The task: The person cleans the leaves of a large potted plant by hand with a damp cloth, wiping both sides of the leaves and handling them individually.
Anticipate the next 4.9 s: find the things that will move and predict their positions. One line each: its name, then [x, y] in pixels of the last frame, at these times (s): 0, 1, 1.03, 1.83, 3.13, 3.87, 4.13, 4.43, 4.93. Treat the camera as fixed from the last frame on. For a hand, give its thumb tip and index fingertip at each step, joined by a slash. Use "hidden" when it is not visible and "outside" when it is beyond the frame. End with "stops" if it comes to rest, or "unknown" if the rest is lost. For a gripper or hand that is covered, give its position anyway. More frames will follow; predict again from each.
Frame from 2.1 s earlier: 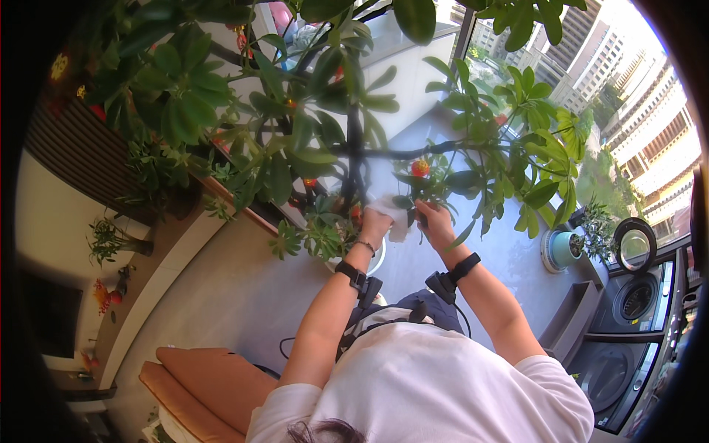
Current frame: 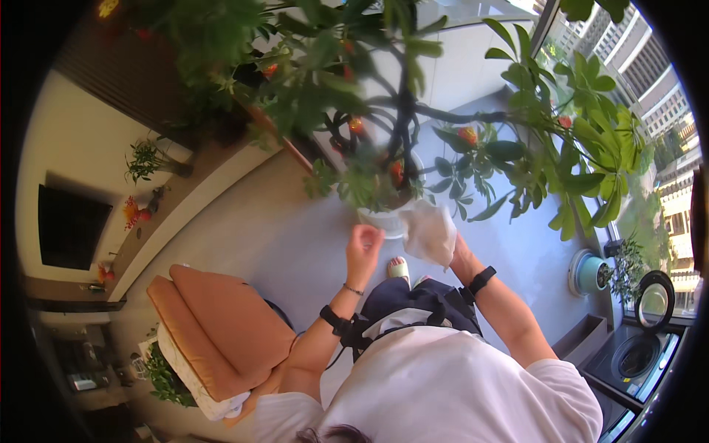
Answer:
white cloth: [429, 233] [407, 194] [407, 193] [392, 191] [387, 188] [405, 176] [415, 159] [382, 171] [391, 169]
left hand: [388, 237]/[381, 234] [380, 194]/[377, 181] [380, 195]/[377, 180] [370, 193]/[369, 185] [371, 191]/[372, 189] [375, 190]/[375, 188] [375, 196]/[375, 191] [379, 202]/[380, 193] [333, 181]/[337, 177]
right hand: [434, 212]/[422, 212] [414, 184]/[403, 180] [411, 182]/[400, 178] [390, 188]/[386, 179] [387, 184]/[386, 175] [416, 166]/[409, 160] [428, 149]/[410, 148] [379, 165]/[378, 168] [390, 173]/[382, 168]

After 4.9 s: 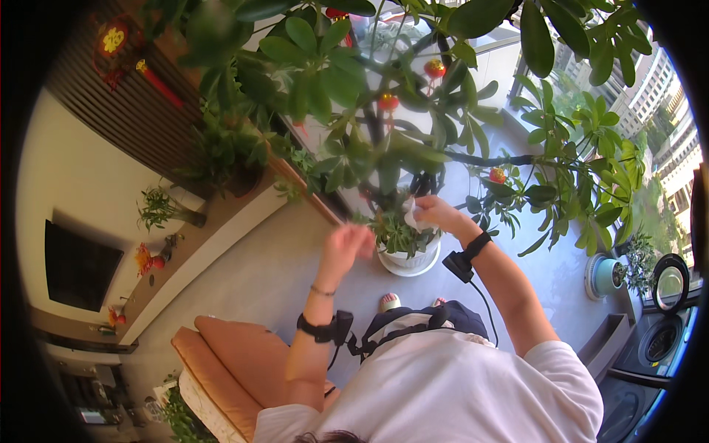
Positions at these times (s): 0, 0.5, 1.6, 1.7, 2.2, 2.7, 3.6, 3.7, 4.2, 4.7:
white cloth: [414, 213] [421, 211] [409, 202] [417, 197] [405, 206] [412, 201] [393, 204] [393, 201] [450, 207] [418, 225]
left hand: [366, 232]/[367, 226] [395, 215]/[376, 195] [396, 214]/[385, 199] [395, 214]/[384, 199] [396, 213]/[387, 201] [396, 214]/[386, 202] [397, 219]/[373, 191] [397, 218]/[374, 190] [386, 216]/[373, 197] [393, 214]/[384, 195]
right hand: [414, 216]/[405, 212] [425, 219]/[415, 209] [414, 194]/[410, 189] [423, 189]/[416, 182] [408, 211]/[404, 198] [413, 201]/[409, 191] [400, 206]/[389, 193] [399, 202]/[390, 189] [467, 197]/[447, 190] [415, 209]/[415, 215]

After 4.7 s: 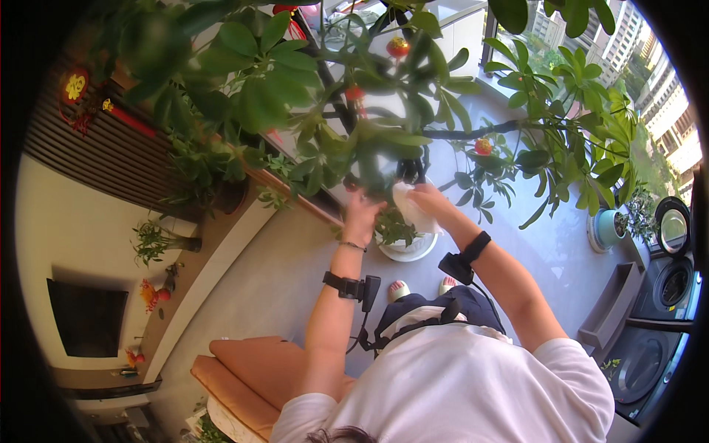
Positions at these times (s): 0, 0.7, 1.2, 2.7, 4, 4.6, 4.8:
white cloth: [412, 209] [406, 210] [427, 202] [388, 212] [460, 266] [470, 256] [472, 254]
left hand: [385, 203]/[372, 185] [381, 209]/[370, 189] [372, 197]/[375, 192] [330, 190]/[383, 189] [439, 271]/[440, 264] [469, 277]/[467, 263] [401, 257]/[394, 252]
right hand: [406, 194]/[407, 200] [399, 206]/[398, 197] [425, 205]/[415, 192] [401, 229]/[392, 208] [485, 240]/[466, 242] [469, 246]/[455, 247] [474, 241]/[465, 241]

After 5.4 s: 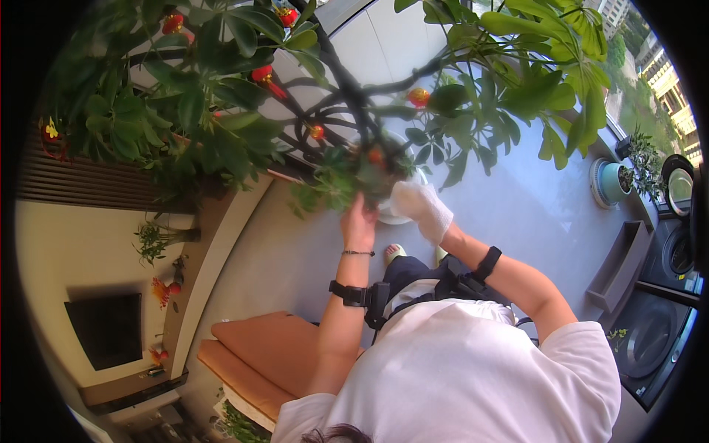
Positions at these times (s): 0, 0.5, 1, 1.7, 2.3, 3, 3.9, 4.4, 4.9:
white cloth: [421, 209] [390, 215] [420, 214] [412, 206] [389, 203] [399, 206] [408, 188] [377, 202] [371, 200]
right hand: [409, 211]/[400, 197] [384, 222]/[376, 207] [412, 203]/[406, 193] [412, 191]/[401, 187] [378, 204]/[380, 193] [394, 206]/[387, 198] [407, 187]/[400, 188] [372, 209]/[370, 202] [365, 202]/[361, 193]

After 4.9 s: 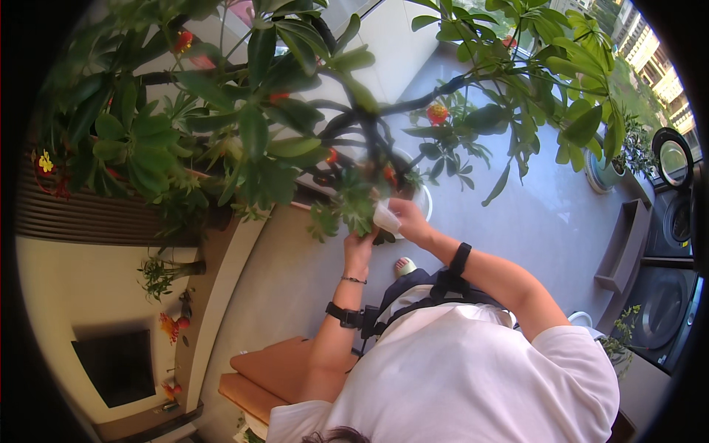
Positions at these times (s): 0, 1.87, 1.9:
white cloth: [387, 217] [395, 270] [395, 270]
right hand: [381, 221]/[376, 212] [393, 277]/[387, 256] [395, 278]/[389, 256]

